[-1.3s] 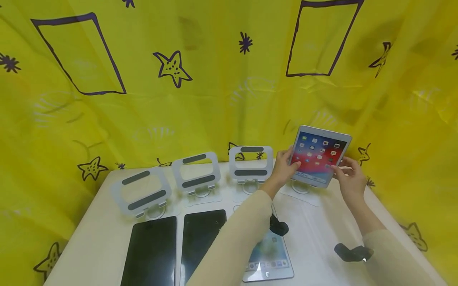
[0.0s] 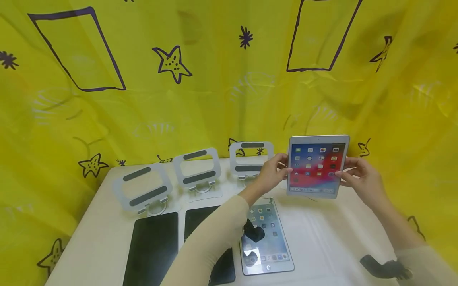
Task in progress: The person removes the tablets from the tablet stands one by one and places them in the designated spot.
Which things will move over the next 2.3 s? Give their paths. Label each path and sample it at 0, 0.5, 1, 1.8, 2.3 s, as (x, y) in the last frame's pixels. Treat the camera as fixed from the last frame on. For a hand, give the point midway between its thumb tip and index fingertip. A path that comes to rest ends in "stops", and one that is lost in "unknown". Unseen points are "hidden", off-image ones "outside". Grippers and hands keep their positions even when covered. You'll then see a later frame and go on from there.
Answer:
white tablet with red and blue screen: (316, 166) (317, 181) (319, 203) (322, 225) (320, 226)
left hand: (296, 165) (297, 181) (301, 202) (305, 223) (302, 222)
right hand: (343, 168) (344, 180) (344, 199) (345, 220) (342, 219)

